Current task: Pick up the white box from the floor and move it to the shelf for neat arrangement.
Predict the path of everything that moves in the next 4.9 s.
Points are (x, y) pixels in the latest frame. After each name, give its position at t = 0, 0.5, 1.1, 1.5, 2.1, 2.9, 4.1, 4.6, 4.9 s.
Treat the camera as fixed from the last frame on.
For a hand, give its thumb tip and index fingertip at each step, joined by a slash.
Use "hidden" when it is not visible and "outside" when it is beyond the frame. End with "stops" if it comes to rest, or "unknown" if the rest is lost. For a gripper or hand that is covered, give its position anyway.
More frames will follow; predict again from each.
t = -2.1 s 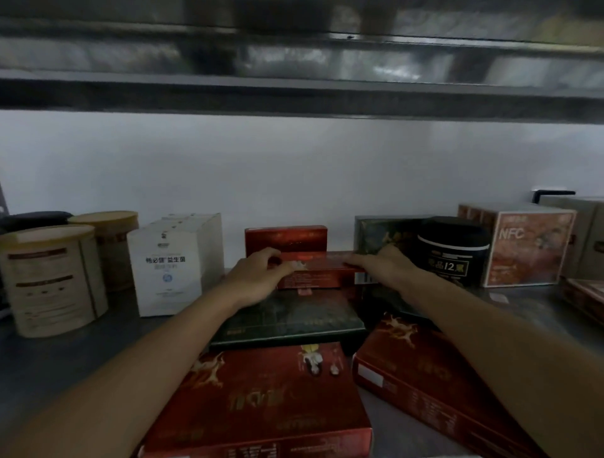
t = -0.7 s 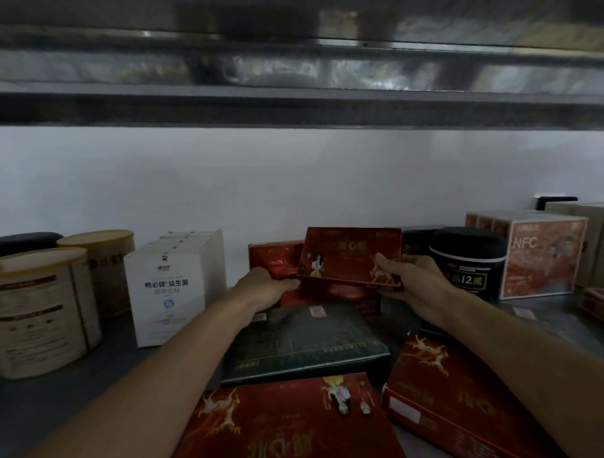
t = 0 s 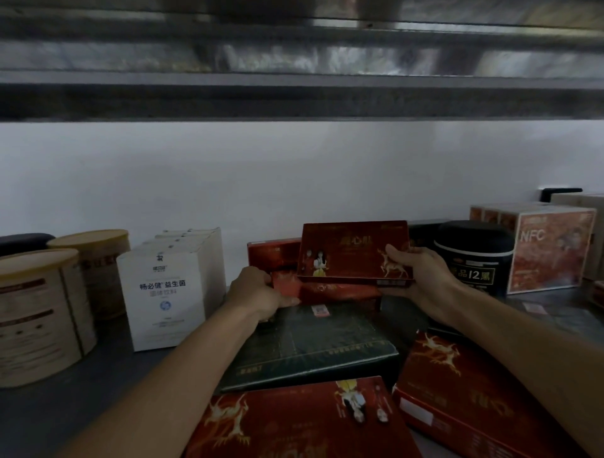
red box with gold deer print: (355, 253) (358, 244) (362, 240) (355, 259) (357, 260) (357, 272) (374, 281) (355, 264) (351, 275)
red box with gold deer print: (323, 291) (311, 280) (276, 253) (275, 257) (289, 245) (272, 222) (315, 253) (331, 297) (336, 331)
left hand: (303, 298)/(286, 287) (298, 292)/(264, 246) (266, 220)/(239, 198) (281, 266)/(267, 232) (282, 259)/(275, 231) (273, 224)/(246, 204) (307, 241)/(310, 194) (333, 318)/(356, 258) (340, 368)/(356, 292)
right hand: (382, 246)/(376, 250) (390, 241)/(383, 243) (399, 239)/(395, 234) (390, 258)/(384, 242) (393, 261)/(381, 248) (375, 275)/(375, 248) (369, 286)/(378, 262) (374, 285)/(381, 267) (369, 288)/(378, 266)

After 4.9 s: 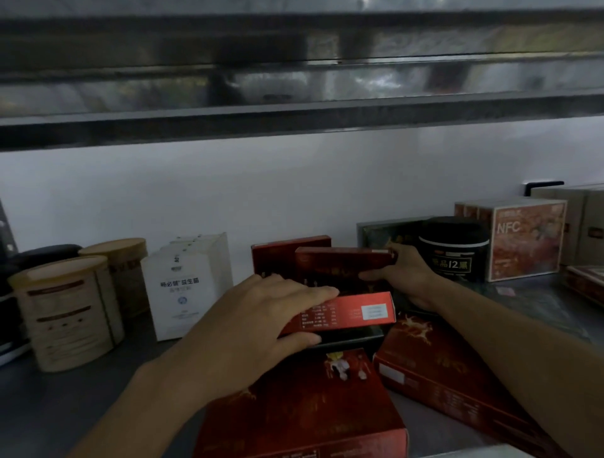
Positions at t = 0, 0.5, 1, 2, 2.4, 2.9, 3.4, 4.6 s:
red box with gold deer print: (344, 269) (342, 271) (338, 266) (308, 238) (312, 258) (318, 259) (318, 242) (302, 270)
red box with gold deer print: (326, 313) (321, 332) (312, 332) stops
left hand: (325, 336)/(338, 279) (329, 359)/(351, 305) (322, 269)/(328, 236) (299, 251)/(285, 225) (290, 263)/(285, 241) (283, 259)/(276, 247) (277, 272)/(286, 224) (270, 272)/(263, 262)
right hand: (360, 280)/(369, 260) (357, 281)/(368, 262) (355, 274)/(363, 250) (325, 252)/(330, 228) (329, 263)/(321, 234) (337, 265)/(357, 226) (344, 221)/(360, 216) (327, 266)/(338, 258)

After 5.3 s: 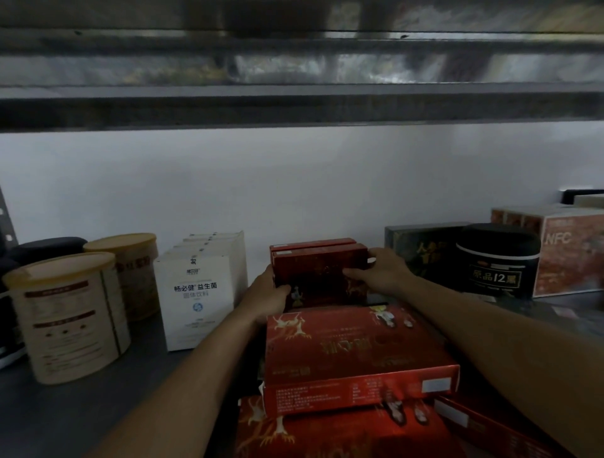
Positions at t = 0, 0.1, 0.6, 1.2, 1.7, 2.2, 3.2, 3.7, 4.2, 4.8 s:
red box with gold deer print: (354, 355) (354, 355) (354, 355) (354, 355) (354, 355) (343, 342) (346, 249) (322, 249) (326, 274) (332, 262)
left hand: (287, 282)/(284, 261) (284, 279)/(284, 261) (282, 282)/(287, 261) (282, 265)/(260, 255) (300, 279)/(302, 271) (315, 391)/(320, 313) (319, 285)/(311, 259) (307, 265)/(272, 201) (311, 286)/(306, 243) (303, 280)/(282, 244)
right hand: (341, 270)/(349, 262) (339, 273)/(346, 257) (352, 283)/(353, 259) (349, 276)/(359, 255) (373, 288)/(373, 258) (400, 369)/(374, 316) (376, 235)/(389, 196) (343, 256)/(338, 205) (344, 281)/(324, 223) (373, 284)/(371, 249)

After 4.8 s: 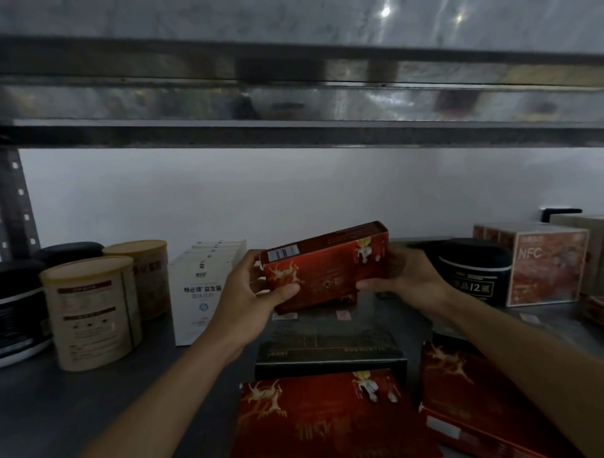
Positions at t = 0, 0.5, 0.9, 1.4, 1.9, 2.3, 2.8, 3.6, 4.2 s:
red box with gold deer print: (325, 269) (321, 255) (317, 272) (317, 264) (323, 284) (327, 285) (331, 289) (354, 321) (328, 293)
left hand: (298, 284)/(281, 252) (304, 282)/(291, 250) (313, 279)/(276, 221) (295, 270)/(272, 229) (299, 300)/(286, 270) (306, 299)/(291, 269) (339, 311)/(329, 266) (325, 308)/(307, 247) (307, 287)/(282, 246)
right hand: (360, 289)/(360, 259) (350, 245)/(359, 217) (329, 255)/(335, 215) (332, 269)/(317, 219) (346, 297)/(338, 252) (352, 299)/(359, 262) (341, 240)/(336, 260) (324, 263)/(319, 270) (368, 286)/(365, 256)

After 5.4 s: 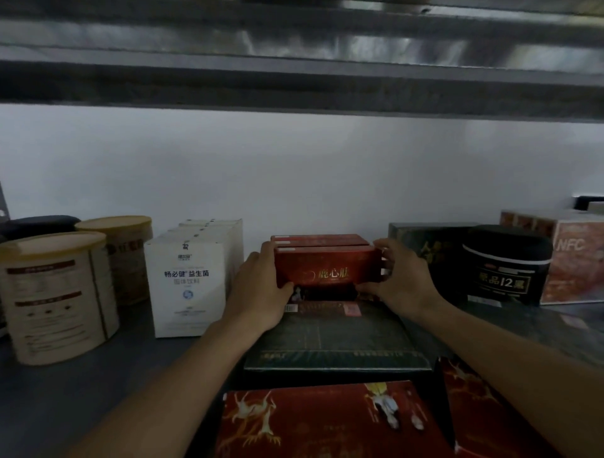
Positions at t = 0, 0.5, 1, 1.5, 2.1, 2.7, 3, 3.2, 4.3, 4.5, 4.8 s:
red box with gold deer print: (327, 271) (326, 275) (325, 277) (338, 292) stops
red box with gold deer print: (491, 420) (491, 420) (491, 420) (491, 420) (491, 420) (522, 374) (466, 331) (430, 297) (340, 273) (335, 267) (327, 266)
left hand: (295, 276)/(283, 239) (289, 278)/(275, 240) (286, 271)/(261, 236) (297, 284)/(273, 265) (392, 348)/(383, 306) (429, 374)/(445, 300) (418, 334)/(424, 285) (378, 297)/(381, 255) (297, 266)/(287, 234) stops
right hand: (354, 287)/(371, 242) (358, 288)/(370, 246) (361, 286)/(370, 245) (374, 268)/(387, 233) (496, 416)/(460, 331) (486, 387)/(461, 326) (434, 321)/(422, 295) (441, 290)/(411, 275) (374, 277)/(384, 251) (367, 269)/(376, 247) (353, 270)/(365, 250)

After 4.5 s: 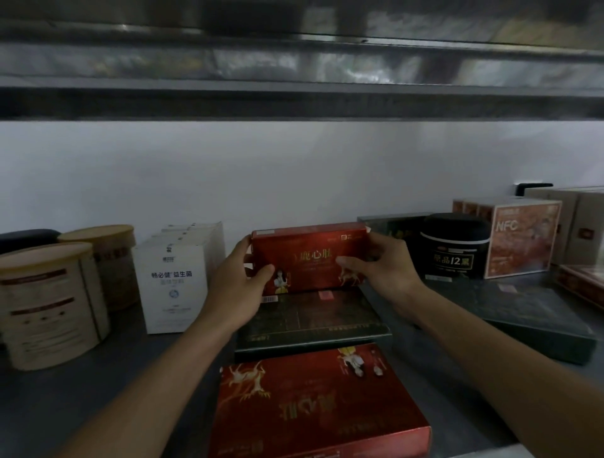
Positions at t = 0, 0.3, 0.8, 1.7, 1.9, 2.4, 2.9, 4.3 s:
flat dark green box: (311, 321) (311, 321) (311, 321) (311, 321) (311, 321) (311, 321) (311, 321) (384, 261)
left hand: (272, 259)/(265, 229) (272, 260)/(263, 230) (280, 278)/(273, 253) (280, 281)/(271, 248) (282, 284)/(273, 249) (281, 284)/(270, 249) (279, 275)/(245, 265) (346, 261)/(342, 226)
right hand: (337, 258)/(345, 239) (326, 260)/(335, 242) (331, 273)/(342, 256) (333, 278)/(343, 253) (333, 278)/(343, 253) (332, 279)/(344, 253) (335, 278)/(359, 250) (416, 244)/(440, 217)

